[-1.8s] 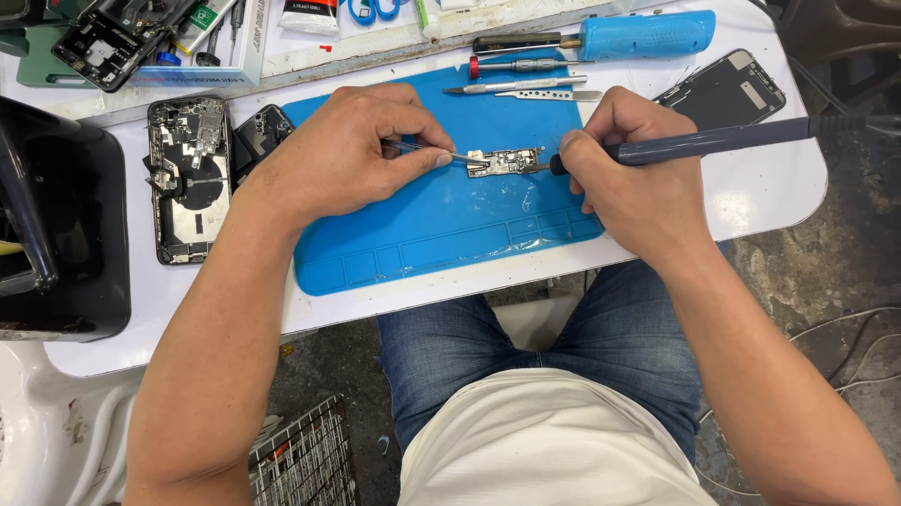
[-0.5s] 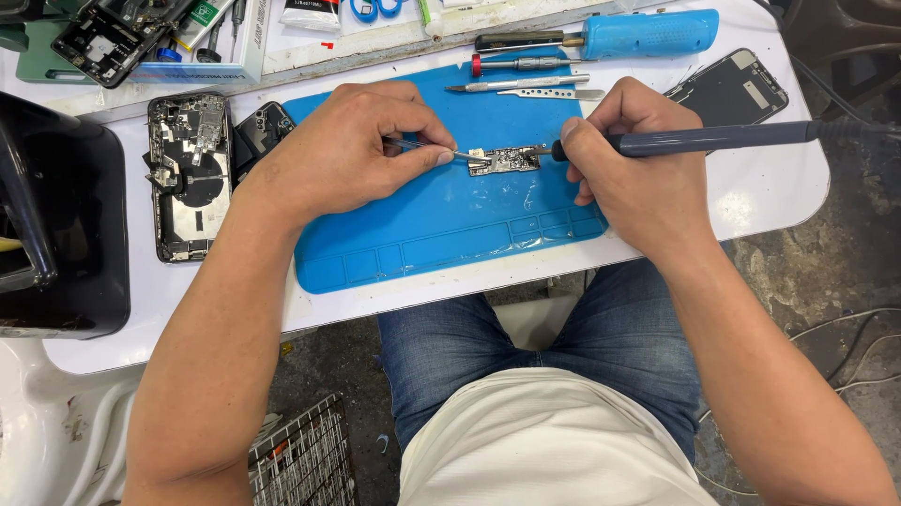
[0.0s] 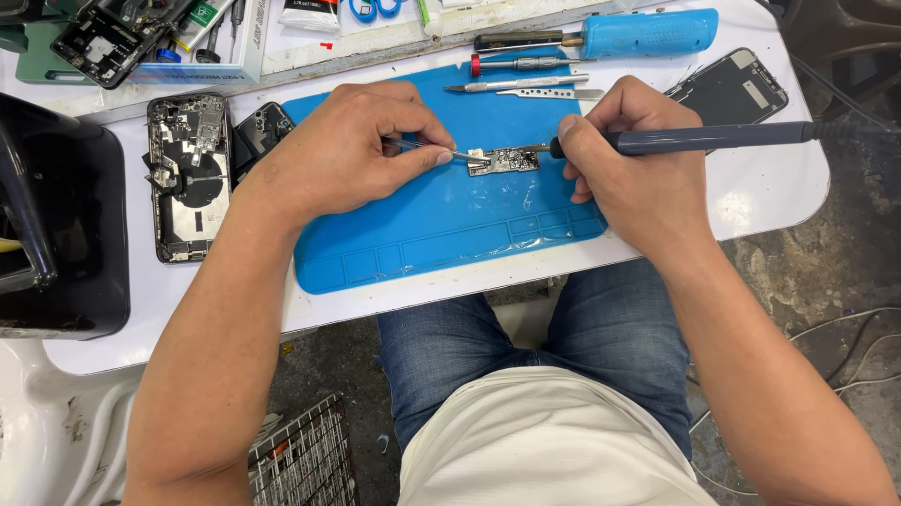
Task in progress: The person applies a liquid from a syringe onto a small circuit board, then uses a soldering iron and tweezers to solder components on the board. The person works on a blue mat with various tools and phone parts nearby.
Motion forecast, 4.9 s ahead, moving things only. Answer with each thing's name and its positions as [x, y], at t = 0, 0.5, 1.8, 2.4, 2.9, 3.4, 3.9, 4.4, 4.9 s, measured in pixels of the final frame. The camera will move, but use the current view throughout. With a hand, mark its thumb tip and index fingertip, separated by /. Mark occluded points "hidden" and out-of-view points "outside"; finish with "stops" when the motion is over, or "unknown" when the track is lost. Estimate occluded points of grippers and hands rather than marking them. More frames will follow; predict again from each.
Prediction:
dark blue soldering iron: [683, 139] [684, 137] [701, 147] [679, 150] [665, 150] [667, 152] [668, 154] [667, 153] [655, 160]
right hand: [566, 118]/[581, 150] [567, 112]/[585, 151] [575, 116]/[590, 151] [572, 133]/[595, 159] [565, 130]/[590, 165] [565, 133]/[587, 166] [567, 133]/[591, 166] [571, 136]/[596, 169] [579, 133]/[593, 163]

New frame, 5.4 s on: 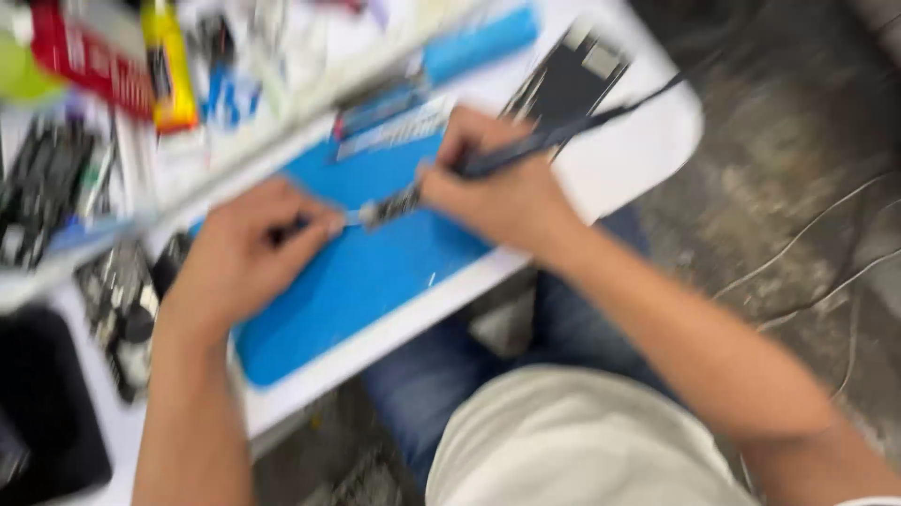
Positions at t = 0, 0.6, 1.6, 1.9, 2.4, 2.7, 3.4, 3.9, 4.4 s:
dark blue soldering iron: [510, 153] [502, 174] outside outside outside outside outside outside outside
left hand: [336, 227]/[343, 219] [334, 232]/[350, 231] stops
right hand: [422, 166]/[453, 175] [421, 186]/[466, 206] outside outside outside outside outside outside outside

